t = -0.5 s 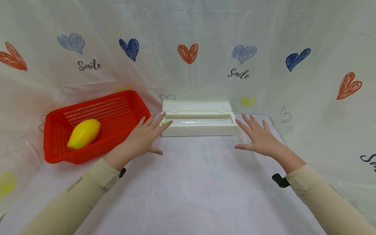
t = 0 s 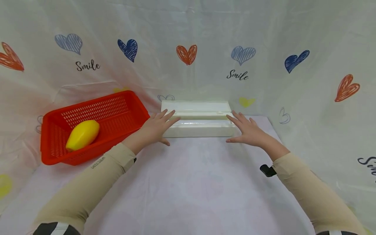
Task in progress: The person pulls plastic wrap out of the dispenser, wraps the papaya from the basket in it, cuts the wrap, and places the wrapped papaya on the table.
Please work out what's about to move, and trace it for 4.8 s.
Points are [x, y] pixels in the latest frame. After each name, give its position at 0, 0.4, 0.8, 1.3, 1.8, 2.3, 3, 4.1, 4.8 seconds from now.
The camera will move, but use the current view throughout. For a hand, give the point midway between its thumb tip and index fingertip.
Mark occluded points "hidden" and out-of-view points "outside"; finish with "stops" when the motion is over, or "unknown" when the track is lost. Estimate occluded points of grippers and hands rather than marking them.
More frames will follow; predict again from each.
left hand: [172, 132] [172, 132] [171, 132] [172, 132] [171, 127] [169, 125] [169, 123] [168, 117] [165, 109]
right hand: [227, 128] [224, 124] [221, 124] [218, 122] [218, 122] [220, 120] [223, 118] [222, 118] [226, 107]

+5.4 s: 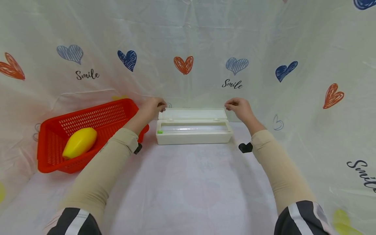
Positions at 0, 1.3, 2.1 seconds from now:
clear plastic wrap sheet: [194, 118] [195, 106] [196, 98]
left hand: [164, 108] [159, 87] [156, 73]
right hand: [225, 104] [232, 81] [237, 67]

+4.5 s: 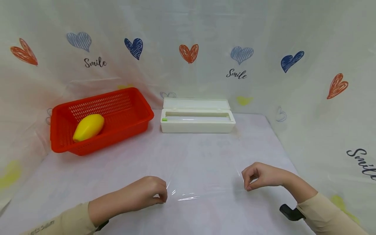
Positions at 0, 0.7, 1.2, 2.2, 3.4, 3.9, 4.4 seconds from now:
left hand: [160, 205] [161, 207] [161, 208] [149, 172] [158, 202] [148, 187] [120, 127]
right hand: [247, 192] [244, 201] [239, 200] [224, 163] [236, 200] [229, 179] [204, 142]

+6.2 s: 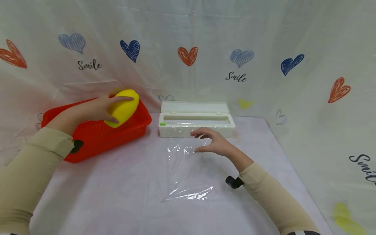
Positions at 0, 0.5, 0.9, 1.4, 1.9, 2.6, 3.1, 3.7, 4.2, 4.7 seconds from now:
yellow papaya: [122, 108] [180, 136] [198, 138] [200, 144] [199, 148] stops
clear plastic wrap sheet: [197, 163] [197, 163] [197, 163] [197, 163] [197, 163] [197, 163] [197, 163] [198, 163] [199, 160] [199, 149]
left hand: [122, 112] [174, 144] [187, 140] [190, 143] [189, 146] [180, 154] [173, 202] [166, 196] [162, 190] [165, 161]
right hand: [191, 143] [191, 133] [203, 137] [208, 144] [207, 149] [214, 152] [223, 186] [228, 194] [232, 179] [235, 160]

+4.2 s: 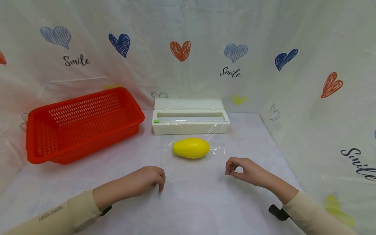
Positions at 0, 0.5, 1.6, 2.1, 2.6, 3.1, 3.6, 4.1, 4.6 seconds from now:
clear plastic wrap sheet: [193, 158] [193, 147] [192, 138] [192, 139] [193, 142] [195, 144] [195, 145] [193, 146] [190, 145]
left hand: [156, 190] [159, 161] [165, 131] [166, 135] [169, 145] [171, 146] [171, 148] [172, 149] [163, 148]
right hand: [227, 176] [230, 157] [218, 131] [214, 133] [213, 145] [216, 152] [217, 141] [195, 148] [192, 149]

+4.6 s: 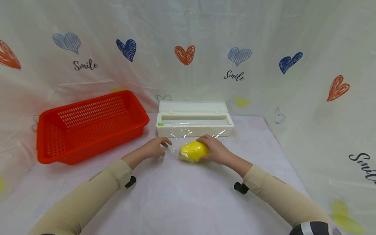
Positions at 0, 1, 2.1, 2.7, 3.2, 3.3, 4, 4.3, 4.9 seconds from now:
yellow papaya: [195, 151] [197, 148] [198, 145] [197, 142] [196, 140] stops
clear plastic wrap sheet: [193, 148] [197, 146] [198, 143] [197, 140] [196, 138] stops
left hand: [167, 150] [188, 151] [190, 149] [187, 144] [186, 142] [186, 141] [187, 139] stops
right hand: [196, 151] [197, 151] [200, 146] [199, 144] [198, 140] [197, 139] [198, 139] [198, 138] [199, 136]

